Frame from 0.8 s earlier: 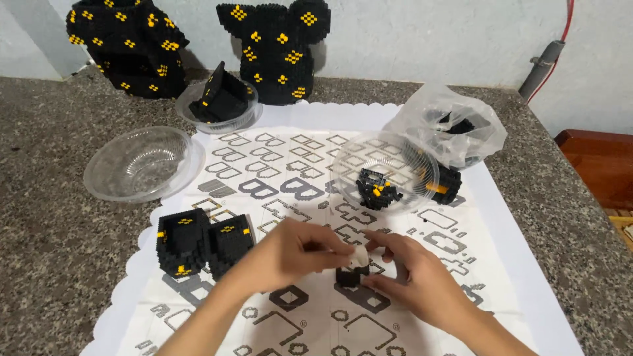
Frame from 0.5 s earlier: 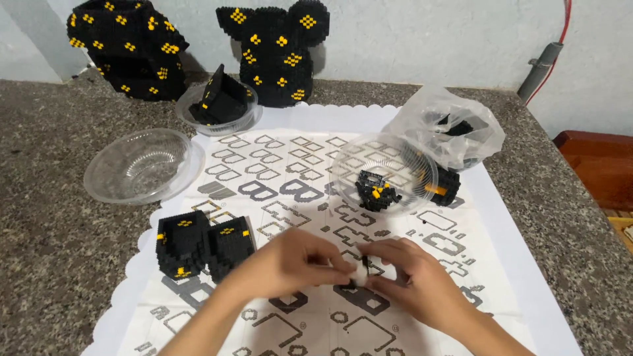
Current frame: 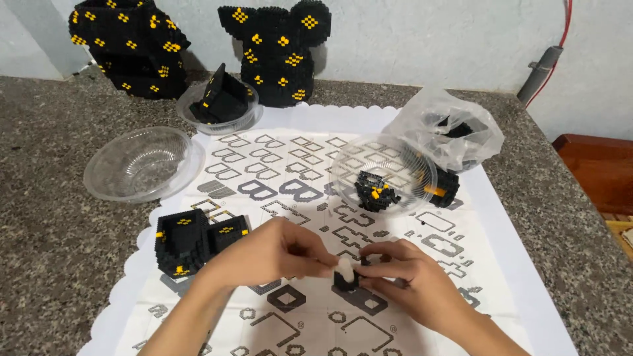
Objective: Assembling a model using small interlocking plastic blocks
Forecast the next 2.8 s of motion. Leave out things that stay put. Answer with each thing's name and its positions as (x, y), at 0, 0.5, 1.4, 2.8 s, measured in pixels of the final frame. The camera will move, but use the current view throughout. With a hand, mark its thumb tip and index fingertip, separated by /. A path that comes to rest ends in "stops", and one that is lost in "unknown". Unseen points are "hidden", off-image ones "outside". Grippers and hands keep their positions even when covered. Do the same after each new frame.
small white plastic block tool: (345, 269) (344, 280) (368, 255) hidden
left hand: (332, 275)/(331, 272) (336, 283)/(334, 281) (360, 259)/(360, 260) (350, 253)/(369, 236)
right hand: (366, 282)/(353, 271) (367, 283)/(351, 270) (368, 283)/(367, 238) (405, 233)/(402, 229)

